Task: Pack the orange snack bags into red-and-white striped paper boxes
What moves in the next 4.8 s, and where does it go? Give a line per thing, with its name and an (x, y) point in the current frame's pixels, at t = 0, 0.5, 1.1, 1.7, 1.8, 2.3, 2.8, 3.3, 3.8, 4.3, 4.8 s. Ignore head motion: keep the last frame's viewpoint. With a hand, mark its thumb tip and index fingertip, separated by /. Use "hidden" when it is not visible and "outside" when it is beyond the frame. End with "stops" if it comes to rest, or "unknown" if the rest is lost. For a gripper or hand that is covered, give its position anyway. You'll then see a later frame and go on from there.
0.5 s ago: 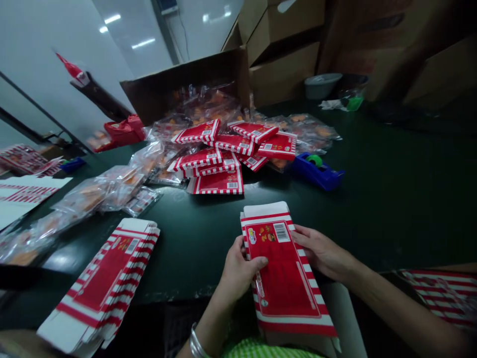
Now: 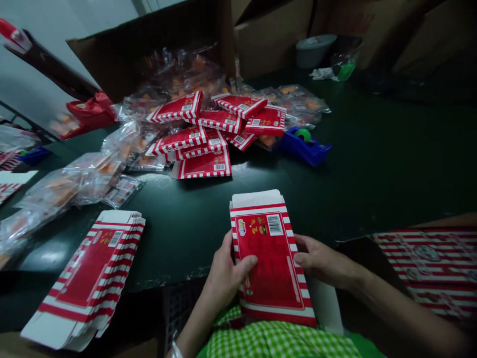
red-and-white striped paper box: (268, 264) (267, 252) (272, 273) (275, 292) (276, 294) (277, 296) (280, 308) (279, 300) (277, 288) (273, 245) (272, 247)
left hand: (258, 255)/(246, 230) (248, 237)/(231, 214) (249, 232)/(245, 215) (249, 236)/(246, 230) (249, 237)/(247, 232) (250, 233)/(247, 227) (263, 236)/(257, 236) (257, 230)/(265, 231) (256, 234)/(254, 240) (250, 224)/(248, 230) (250, 224)/(248, 228)
right hand: (296, 256)/(266, 232) (282, 241)/(267, 227) (291, 232)/(287, 204) (298, 240)/(290, 232) (296, 241)/(292, 239) (292, 236)/(294, 230) (288, 243)/(293, 243) (301, 237)/(287, 233) (305, 238)/(290, 235) (318, 132)/(317, 136) (328, 138)/(323, 140)

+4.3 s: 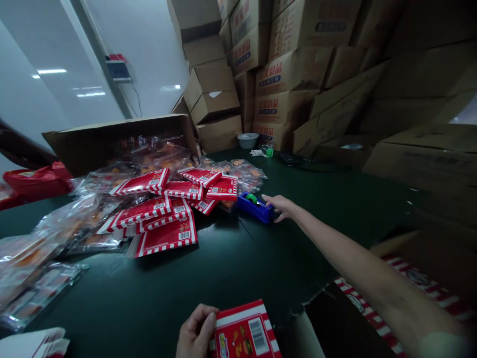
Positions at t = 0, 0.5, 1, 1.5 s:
red-and-white striped paper box: (244, 336) (244, 340) (244, 357) (231, 252)
left hand: (217, 311)/(217, 320) (217, 309)/(217, 317) (221, 310)/(219, 320) (222, 293)/(238, 294)
right hand: (261, 199)/(262, 201) (269, 204)/(267, 205) (265, 212)/(265, 214) (277, 269)/(276, 286)

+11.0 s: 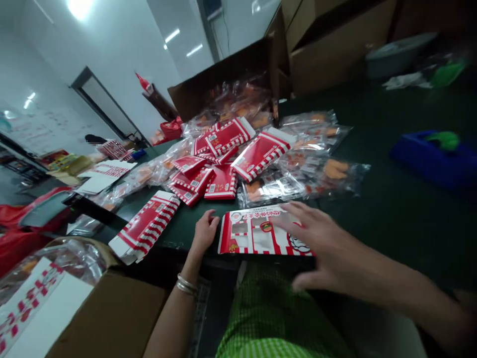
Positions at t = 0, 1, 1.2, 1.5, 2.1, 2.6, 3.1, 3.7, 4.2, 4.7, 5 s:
red-and-white striped paper box: (267, 232) (411, 243) (413, 251) (353, 256) (327, 241) (313, 233) (306, 234) (290, 242) (285, 227) (288, 262) (297, 299)
clear bag of orange snacks: (328, 176) (370, 117) (277, 196) (257, 240) (243, 240) (241, 238) (243, 234) (287, 242) hidden hidden hidden
left hand: (218, 215)/(217, 209) (323, 142)/(338, 124) (248, 208)/(250, 183) (246, 228)/(252, 210) (235, 234)/(248, 219) (250, 223)/(262, 211) (236, 210)/(235, 203) (262, 234)/(267, 228) (254, 218)/(246, 187) (255, 242)/(260, 229) (262, 254)/(261, 254)
right hand: (290, 285)/(262, 221) outside/(431, 229) outside/(430, 230) (411, 297)/(355, 228) (366, 262)/(323, 215) (350, 259)/(314, 211) (346, 264)/(323, 206) (338, 273)/(321, 234) (311, 215)/(301, 205) (311, 245)/(304, 225) (321, 254)/(320, 254)

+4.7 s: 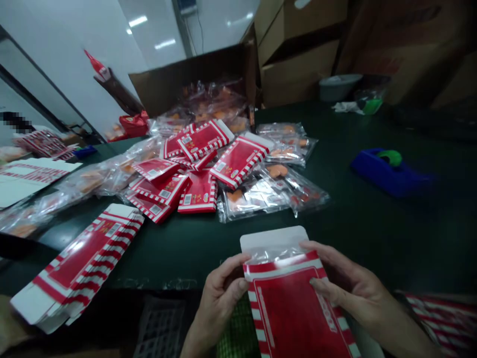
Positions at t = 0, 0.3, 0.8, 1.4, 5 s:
red-and-white striped paper box: (292, 303) outside outside outside (291, 245)
left hand: (249, 279)/(252, 257) (256, 291)/(254, 291) (293, 300)/(288, 299) (275, 302)/(284, 298) (294, 288)/(301, 263)
right hand: (314, 275)/(300, 247) (325, 285)/(323, 284) (327, 302)/(329, 302) (363, 327)/(345, 311) (425, 179)/(442, 198)

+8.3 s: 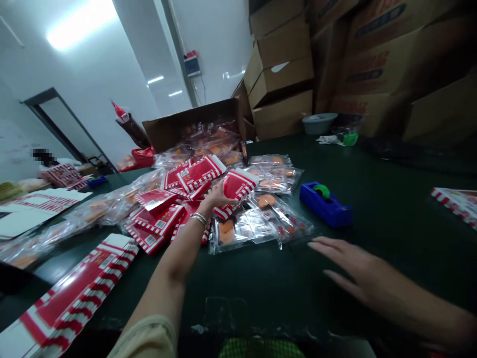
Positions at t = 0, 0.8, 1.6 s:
red-and-white striped paper box: (234, 191) (293, 290) (296, 303)
left hand: (238, 201)/(223, 180) (211, 264)/(210, 257) (241, 223)/(235, 219)
right hand: (325, 260)/(310, 237) (313, 295)/(310, 284) outside/(298, 272)

